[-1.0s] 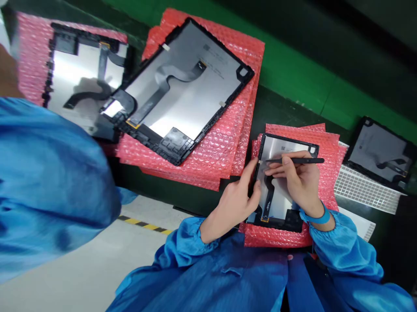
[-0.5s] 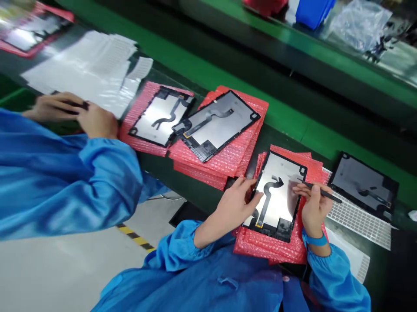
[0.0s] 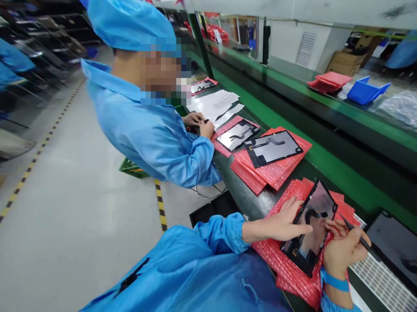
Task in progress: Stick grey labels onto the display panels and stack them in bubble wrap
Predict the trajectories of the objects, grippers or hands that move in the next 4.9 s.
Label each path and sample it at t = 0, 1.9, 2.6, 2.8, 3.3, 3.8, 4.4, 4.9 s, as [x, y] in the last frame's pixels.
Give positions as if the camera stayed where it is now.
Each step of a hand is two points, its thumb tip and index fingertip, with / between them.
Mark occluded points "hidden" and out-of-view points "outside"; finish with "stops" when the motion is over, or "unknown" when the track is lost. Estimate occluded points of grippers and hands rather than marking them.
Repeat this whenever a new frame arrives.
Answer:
black tweezers: [360, 237] outside outside outside [388, 268] [364, 258] [364, 257] [372, 257]
display panel with ribbon cable: [311, 227] [260, 147] stops
display panel with ribbon cable: hidden [414, 261] outside [409, 226] [318, 229] [308, 214] [306, 212] [304, 213]
red bubble wrap bag: [308, 234] [255, 149] stops
left hand: [313, 232]/[307, 207] [276, 137]/[273, 135] [377, 216]/[369, 210] [376, 182]/[371, 179] [326, 198]/[326, 197] [320, 275]/[322, 261] [322, 278]/[317, 259] [318, 276]/[319, 260]
right hand: [355, 226]/[353, 227] outside outside outside [383, 256]/[374, 258] [355, 246]/[350, 251] [356, 245]/[351, 252] [366, 247]/[360, 253]

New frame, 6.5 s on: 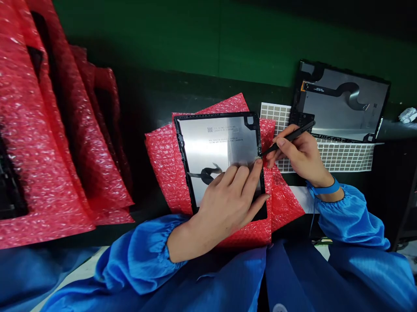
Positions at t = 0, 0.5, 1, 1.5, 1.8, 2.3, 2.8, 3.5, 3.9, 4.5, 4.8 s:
black tweezers: [289, 139] [365, 170] [335, 195] [332, 195] [385, 198] [360, 197] [358, 194] [398, 209] [275, 171] [226, 151] [226, 152]
display panel with ribbon cable: [222, 165] [219, 168] [223, 171] stops
left hand: [265, 191]/[259, 159] [264, 187]/[257, 156] [282, 229]/[286, 203] [282, 227]/[285, 214] [319, 242]/[330, 213] [307, 232]/[313, 200] [308, 232]/[314, 201] [324, 250]/[332, 213] [216, 197]/[218, 192] [201, 178]/[200, 162] [201, 178]/[199, 163]
right hand: [276, 137]/[276, 142] [353, 164]/[345, 166] [333, 192]/[324, 187] [330, 193]/[323, 187] [380, 191]/[369, 188] [353, 194]/[345, 190] [351, 191]/[345, 188] [392, 200]/[381, 199] [262, 161]/[264, 161] [205, 148]/[221, 149] [208, 150]/[219, 150]

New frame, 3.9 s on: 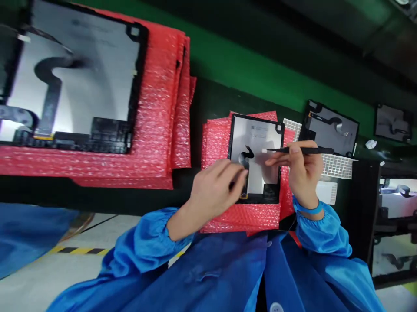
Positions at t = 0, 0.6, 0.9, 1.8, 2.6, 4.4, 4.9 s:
black tweezers: [300, 151] [261, 141] [261, 141] [273, 138] [324, 160] hidden [359, 179]
display panel with ribbon cable: [255, 159] [255, 159] [255, 158] [256, 163] [245, 152] hidden [118, 85]
display panel with ribbon cable: [393, 123] [393, 123] [393, 123] [393, 123] [393, 123] [393, 123] [325, 143]
red bubble wrap bag: [248, 173] [248, 173] [248, 173] [248, 173] [240, 173] hidden [131, 107]
left hand: [247, 174]/[245, 174] [230, 162]/[232, 150] [230, 163]/[231, 151] [229, 162]/[232, 145] [199, 138]/[174, 98] unknown
right hand: [295, 142]/[290, 147] [248, 136]/[254, 141] [248, 139]/[253, 141] [264, 132]/[267, 138] [318, 151]/[313, 153] unknown

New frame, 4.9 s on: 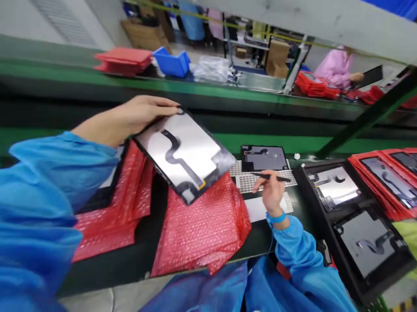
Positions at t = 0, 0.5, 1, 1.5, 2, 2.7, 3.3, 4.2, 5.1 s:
black tweezers: [270, 177] [262, 174] [251, 181] [250, 180] [251, 174] [232, 177] [232, 177] [302, 196] [293, 195]
display panel with ribbon cable: [230, 175] [201, 210] [195, 205] [194, 204] [197, 202] [198, 205] [197, 204] [187, 198] [187, 198]
right hand: [271, 175]/[260, 174] [254, 173]/[256, 174] [242, 181]/[247, 184] [241, 181]/[246, 184] [243, 174]/[248, 177] [223, 176]/[231, 181] [223, 177]/[230, 182] [295, 192]/[299, 195] [284, 193]/[287, 196]

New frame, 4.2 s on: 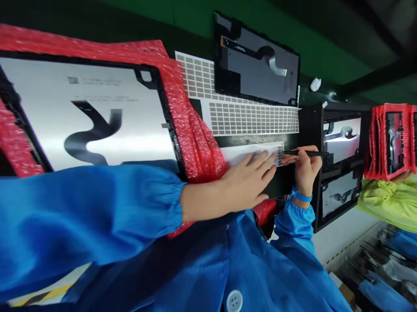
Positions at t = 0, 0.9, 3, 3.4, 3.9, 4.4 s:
black tweezers: [305, 153] [294, 150] [245, 123] [167, 107] [101, 107] [89, 101]
display panel with ribbon cable: [91, 121] [91, 121] [141, 138] [151, 144] [137, 136] [139, 130]
left hand: [266, 193]/[272, 167] [256, 193]/[258, 168] [179, 194]/[187, 164] [184, 200]/[191, 161] [162, 201]/[174, 161] [144, 191]/[166, 167]
right hand: [299, 147]/[300, 150] [285, 146]/[285, 148] [228, 111]/[238, 125] [135, 92]/[170, 111] [78, 107]/[92, 108] [62, 105]/[79, 104]

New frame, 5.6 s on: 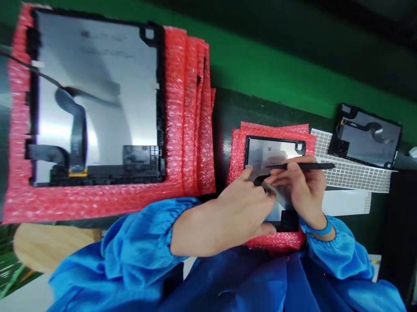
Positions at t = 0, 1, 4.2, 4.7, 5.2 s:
black tweezers: [300, 166] [358, 186] [301, 198] [370, 149] [389, 139]
display panel with ribbon cable: [274, 180] [196, 131] hidden hidden hidden
display panel with ribbon cable: [366, 137] [366, 137] [366, 137] [366, 137] [343, 152]
red bubble wrap bag: [274, 184] [196, 137] hidden outside outside
left hand: [274, 228]/[266, 204] [132, 104]/outside unknown
right hand: [290, 161]/[290, 163] [364, 180]/[342, 178] [291, 198]/[297, 203] [366, 147]/[358, 151] unknown

